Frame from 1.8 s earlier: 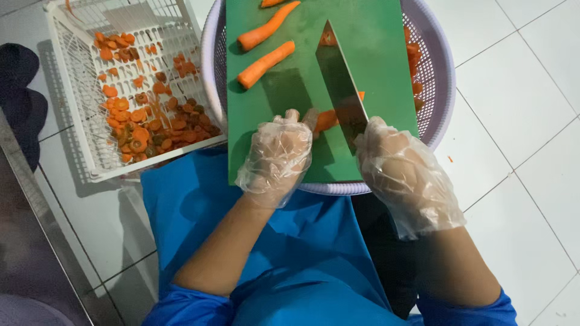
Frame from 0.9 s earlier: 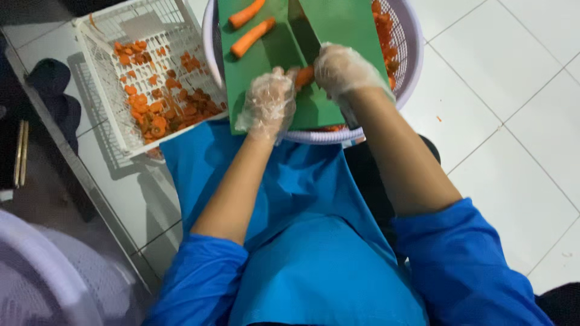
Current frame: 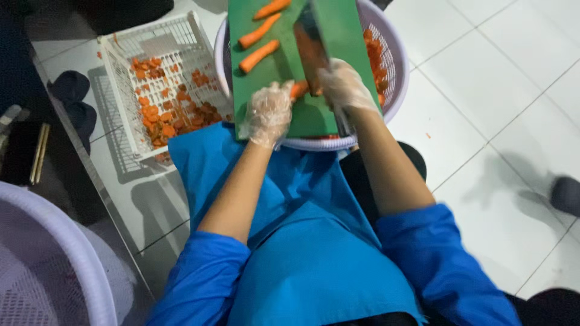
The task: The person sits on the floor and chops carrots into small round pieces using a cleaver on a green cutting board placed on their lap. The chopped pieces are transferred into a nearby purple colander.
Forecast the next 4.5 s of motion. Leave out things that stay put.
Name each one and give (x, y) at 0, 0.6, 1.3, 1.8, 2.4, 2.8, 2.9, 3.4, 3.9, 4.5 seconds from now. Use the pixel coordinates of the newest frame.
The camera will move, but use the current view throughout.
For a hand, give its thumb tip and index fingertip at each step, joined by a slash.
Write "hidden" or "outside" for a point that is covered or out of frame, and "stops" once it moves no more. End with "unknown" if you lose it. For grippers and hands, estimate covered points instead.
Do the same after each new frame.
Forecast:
steel cleaver: (315, 56) (367, 81) (370, 80) (362, 87) (330, 49) (317, 69) (316, 69) (321, 65) (321, 48) (315, 65)
long tapered carrot: (294, 91) (278, 96) (278, 96) (294, 104) (304, 107) (303, 104) (303, 107) (304, 106) (301, 104) (300, 103)
left hand: (292, 98)/(292, 86) (326, 107)/(329, 78) (251, 54)/(247, 55) (281, 121)/(290, 103) (289, 122)/(300, 103) (292, 120)/(301, 103) (293, 119)/(301, 106) (294, 113)/(298, 106) stops
right hand: (326, 74)/(328, 79) (364, 97)/(361, 101) (372, 101)/(368, 108) (363, 109)/(364, 107) (344, 94)/(348, 93) (335, 106)/(341, 107) (334, 105)/(340, 107) (337, 104)/(344, 109) (333, 88)/(339, 96) (330, 95)/(333, 102)

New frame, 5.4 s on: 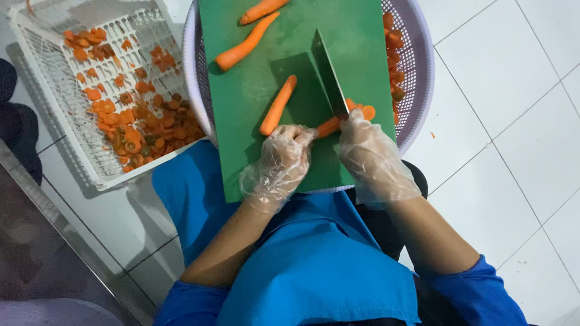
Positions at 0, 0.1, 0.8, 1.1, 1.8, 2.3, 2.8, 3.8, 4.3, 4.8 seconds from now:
steel cleaver: (332, 80) (332, 79) (330, 84) (346, 78) (340, 85) (343, 91) (341, 104) (361, 105) (320, 82) (290, 79)
straight peeled carrot: (278, 105) (278, 105) (278, 105) (278, 105) (278, 105) (278, 105) (278, 105) (274, 127) (276, 133) (268, 134)
left hand: (308, 140)/(317, 133) (307, 141)/(317, 133) (310, 146)/(320, 134) (313, 143)/(317, 136) (312, 142)/(315, 137) (312, 140)/(311, 135) (311, 140)/(308, 135) (257, 140)/(265, 122) (267, 144)/(276, 125) (271, 144)/(271, 122)
right hand: (350, 133)/(354, 122) (351, 134)/(353, 125) (353, 146)/(353, 132) (362, 143)/(364, 145) (356, 141)/(362, 144) (357, 150)/(363, 154) (363, 162)/(369, 159) (381, 145)/(381, 148) (345, 126)/(349, 129) (314, 134)/(316, 132)

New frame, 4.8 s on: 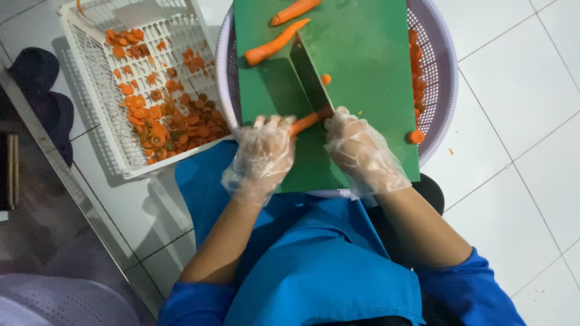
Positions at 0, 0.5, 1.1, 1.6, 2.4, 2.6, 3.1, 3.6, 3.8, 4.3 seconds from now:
steel cleaver: (313, 81) (331, 102) (302, 90) (303, 89) (381, 72) (441, 112) (427, 137) (419, 114) (407, 105) (349, 72)
straight peeled carrot: (292, 129) (275, 140) (291, 135) (305, 143) (304, 150) (322, 153) (322, 153) (322, 153) (322, 153) (314, 135)
left hand: (292, 142)/(293, 122) (274, 145)/(272, 127) (289, 143)/(298, 133) (295, 140)/(302, 130) (299, 139)/(297, 119) (309, 111)/(303, 80) (354, 104)/(351, 78) (279, 74)/(271, 61) (272, 143)/(259, 111) (303, 141)/(310, 134)
right hand: (333, 135)/(335, 133) (350, 146)/(352, 146) (326, 140)/(330, 136) (326, 130)/(328, 126) (391, 118)/(385, 120) (447, 146)/(434, 145) (439, 161)/(429, 169) (425, 141)/(419, 137) (405, 135)/(401, 136) (366, 138)/(370, 141)

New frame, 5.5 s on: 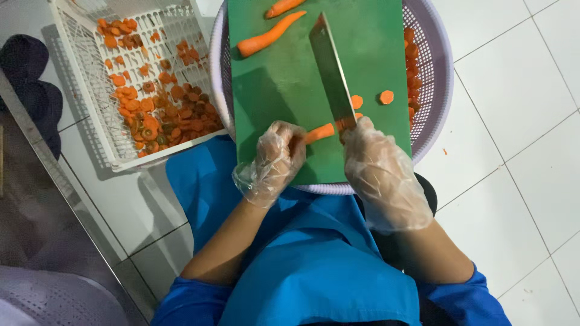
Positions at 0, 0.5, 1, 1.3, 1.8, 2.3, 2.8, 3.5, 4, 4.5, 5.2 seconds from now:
steel cleaver: (334, 80) (314, 92) (312, 95) (302, 102) (317, 129) (414, 70) (313, 73) (313, 79) (290, 82) (423, 78) (416, 88)
curved thin carrot: (271, 36) (271, 36) (271, 36) (271, 36) (283, 30) (304, 128) (297, 131) (286, 131) (283, 133) (266, 126) (266, 126)
left hand: (300, 141)/(302, 135) (303, 138)/(302, 133) (303, 132)/(297, 130) (302, 132)/(298, 129) (267, 46)/(268, 18) (290, 135)/(302, 122) (285, 142)/(294, 127) (276, 136)/(281, 124) (280, 139)/(279, 126) (326, 125)/(321, 88) (291, 78)/(282, 67)
right hand: (349, 138)/(349, 139) (337, 140)/(342, 142) (337, 140)/(341, 143) (330, 144)/(334, 144) (343, 160)/(348, 158) (412, 103)/(414, 109) (337, 118)/(338, 122) (328, 125)/(338, 130) (315, 127)/(318, 127) (414, 111)/(409, 115) (416, 109)/(409, 104)

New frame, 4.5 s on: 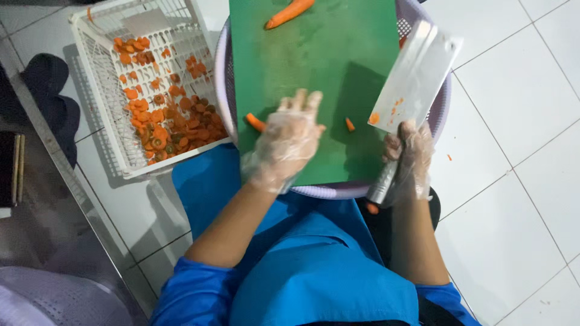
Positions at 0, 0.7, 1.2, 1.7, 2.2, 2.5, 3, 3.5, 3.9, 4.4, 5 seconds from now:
steel cleaver: (413, 83) (410, 93) (383, 83) (336, 77) (339, 70) (334, 69) (318, 91) (317, 86) (305, 97) (315, 101) (338, 112)
curved thin carrot: (263, 126) (263, 126) (313, 131) (318, 135) (316, 136) (313, 136) (311, 136) (307, 138) (307, 137) (305, 135) hidden
short stubby carrot: (290, 12) (290, 12) (290, 12) (290, 12) (290, 12) (290, 12) (290, 12) (290, 12) (290, 12) (290, 12) (302, 5)
left hand: (321, 130)/(315, 95) (284, 86)/(276, 75) (308, 143)/(311, 120) (310, 141)/(314, 128) (306, 137)/(309, 130) (305, 137)/(308, 131) (303, 137)/(303, 133) (303, 140)/(303, 135) (304, 136)/(304, 134) (306, 134)/(305, 129) (301, 5)/outside
right hand: (405, 115)/(401, 120) (410, 114)/(404, 109) (382, 126)/(383, 120) (352, 122)/(356, 123) (358, 124)/(356, 132) (352, 130)/(353, 134) (344, 148)/(339, 134) (333, 137)/(338, 141) (332, 147)/(333, 144) (341, 147)/(343, 147) (355, 146)/(360, 139)

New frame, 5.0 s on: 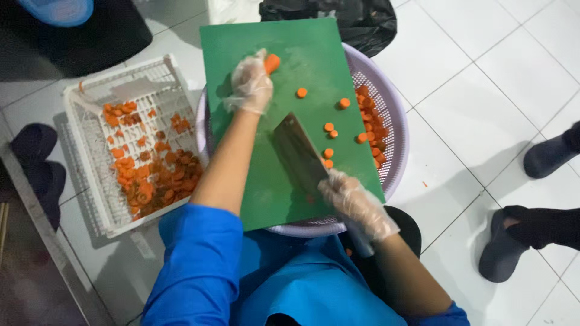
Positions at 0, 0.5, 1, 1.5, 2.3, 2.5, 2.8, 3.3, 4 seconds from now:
steel cleaver: (304, 157) (309, 137) (258, 138) (271, 143) (327, 123) (343, 139) (335, 147) (315, 137) (271, 139)
short stubby carrot: (263, 70) (258, 180) (255, 181) (257, 182) (261, 183) (261, 181) (261, 178) (275, 169) (273, 179)
left hand: (264, 68)/(261, 42) (262, 182)/(263, 171) (252, 185)/(259, 167) (251, 190)/(257, 181) (267, 182)/(260, 161) (285, 177)/(288, 164) (228, 143)/(222, 130) (277, 189)/(274, 164) (268, 183)/(267, 173)
right hand: (322, 186)/(327, 179) (327, 172)/(329, 173) (281, 176)/(283, 175) (296, 188)/(300, 190) (336, 160)/(336, 158) (346, 164)/(343, 160) (343, 172)/(341, 171) (326, 171)/(328, 171) (294, 174)/(302, 177)

